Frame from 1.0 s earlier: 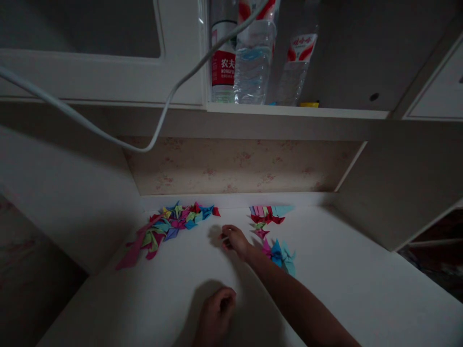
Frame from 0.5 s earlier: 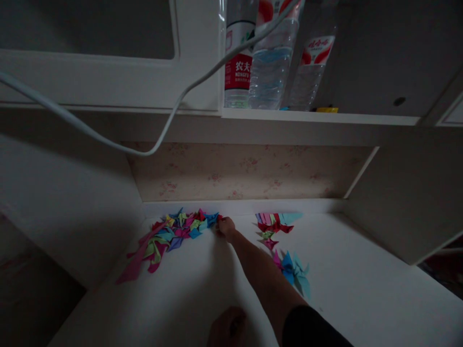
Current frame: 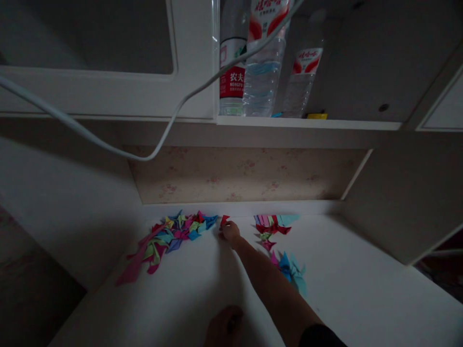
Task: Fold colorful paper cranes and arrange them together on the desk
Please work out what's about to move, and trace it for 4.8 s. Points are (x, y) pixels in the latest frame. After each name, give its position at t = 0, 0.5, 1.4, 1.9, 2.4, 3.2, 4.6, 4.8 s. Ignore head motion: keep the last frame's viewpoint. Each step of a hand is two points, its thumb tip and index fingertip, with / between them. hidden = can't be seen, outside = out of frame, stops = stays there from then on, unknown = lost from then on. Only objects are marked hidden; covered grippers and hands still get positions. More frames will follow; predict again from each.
red paper crane: (225, 243) (236, 288) (247, 318) (248, 317) (249, 313) (249, 313) (253, 321) (254, 324)
left hand: (241, 316)/(244, 316) (227, 301)/(225, 291) (238, 311)/(238, 310) (238, 311)/(239, 311) (239, 310)/(241, 308) (238, 310)/(237, 301) (241, 312)/(241, 312) (243, 315)/(242, 313)

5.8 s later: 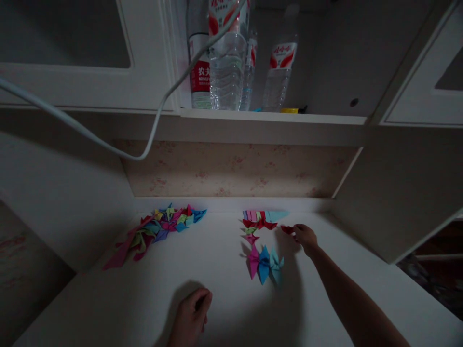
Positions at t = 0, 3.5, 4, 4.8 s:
blue paper crane: (182, 227) (188, 231) (224, 298) (225, 303)
left hand: (213, 293)/(213, 302) (191, 233)/(191, 233) (215, 293)/(217, 292) (218, 300)/(218, 308)
right hand: (294, 226)/(292, 229) (214, 323)/(216, 329) unknown

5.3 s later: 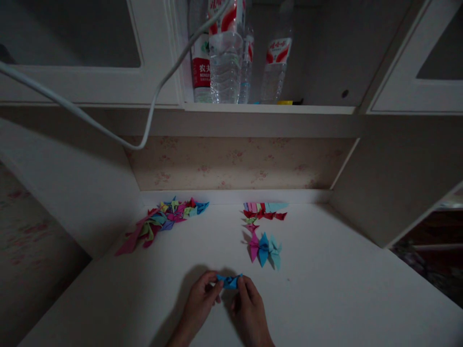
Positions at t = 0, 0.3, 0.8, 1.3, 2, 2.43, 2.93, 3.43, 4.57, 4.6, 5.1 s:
blue paper crane: (229, 281) (233, 269) (259, 223) stops
left hand: (224, 281)/(222, 278) (225, 267)/(225, 268) (252, 220)/(253, 223) (259, 217)/(260, 220) (257, 219)/(257, 220) (256, 216)/(255, 221) (217, 254)/(218, 263) (208, 260)/(209, 269) stops
right hand: (239, 279)/(231, 284) (252, 283)/(246, 289) (246, 293)/(244, 305) (244, 294)/(242, 302) (243, 292)/(242, 303) (244, 291)/(241, 302) (244, 296)/(241, 306) (240, 298)/(238, 311) (198, 215)/(199, 211) (199, 215)/(200, 211) (209, 211)/(210, 209)

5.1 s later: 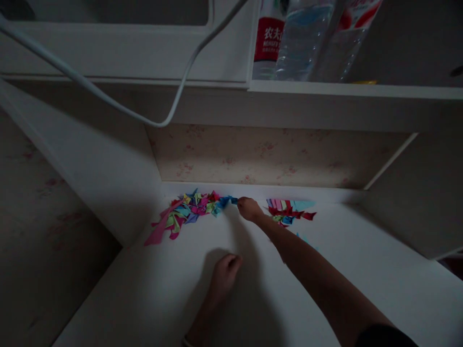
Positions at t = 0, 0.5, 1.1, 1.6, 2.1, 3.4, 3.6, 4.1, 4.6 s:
blue paper crane: (233, 200) (245, 260) (257, 268) stops
right hand: (236, 206)/(236, 204) (256, 262)/(250, 254) (271, 268)/(266, 262) (269, 268)/(265, 261) (270, 269)/(267, 263) (267, 273)/(262, 274) (270, 271)/(264, 275) (270, 270)/(265, 276) (269, 270)/(263, 273)

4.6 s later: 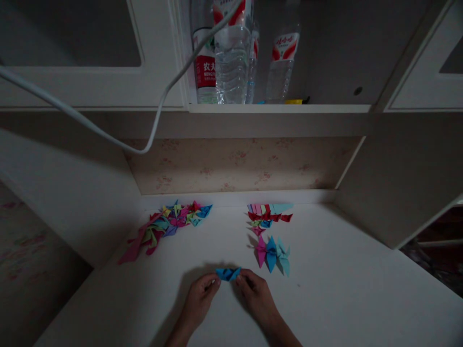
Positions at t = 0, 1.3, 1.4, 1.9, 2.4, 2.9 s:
blue paper crane: (228, 274) (229, 274) (228, 277) (242, 274) (308, 225) (302, 222)
left hand: (221, 279)/(224, 281) (223, 282)/(224, 290) (223, 283)/(225, 289) (226, 283)/(226, 290) (224, 277)/(225, 284) (222, 272)/(223, 281)
right hand: (238, 275)/(234, 279) (239, 276)/(236, 283) (239, 276)/(235, 278) (255, 270)/(252, 276) (314, 223)/(313, 223) (310, 220)/(307, 220)

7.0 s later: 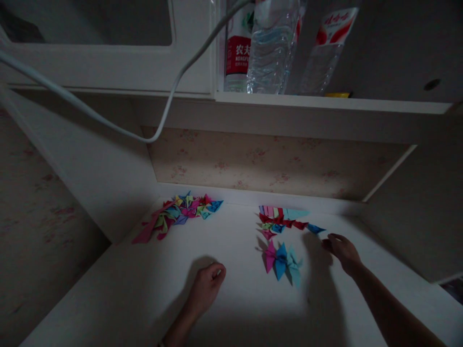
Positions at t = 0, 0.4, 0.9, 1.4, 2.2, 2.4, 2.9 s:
pale turquoise paper crane: (205, 214) (205, 214) (207, 215) (209, 215) (245, 295) (246, 290) (247, 290)
left hand: (226, 270)/(227, 275) (225, 271)/(228, 276) (201, 223)/(207, 216) (204, 220)/(208, 221) (238, 296)/(242, 289) (237, 292)/(236, 284) (241, 292)/(239, 301)
right hand: (329, 235)/(327, 235) (313, 263)/(309, 261) (249, 304)/(244, 306) (251, 300)/(246, 304) (254, 292)/(246, 291) (255, 292)/(248, 292) (257, 290)/(252, 294)

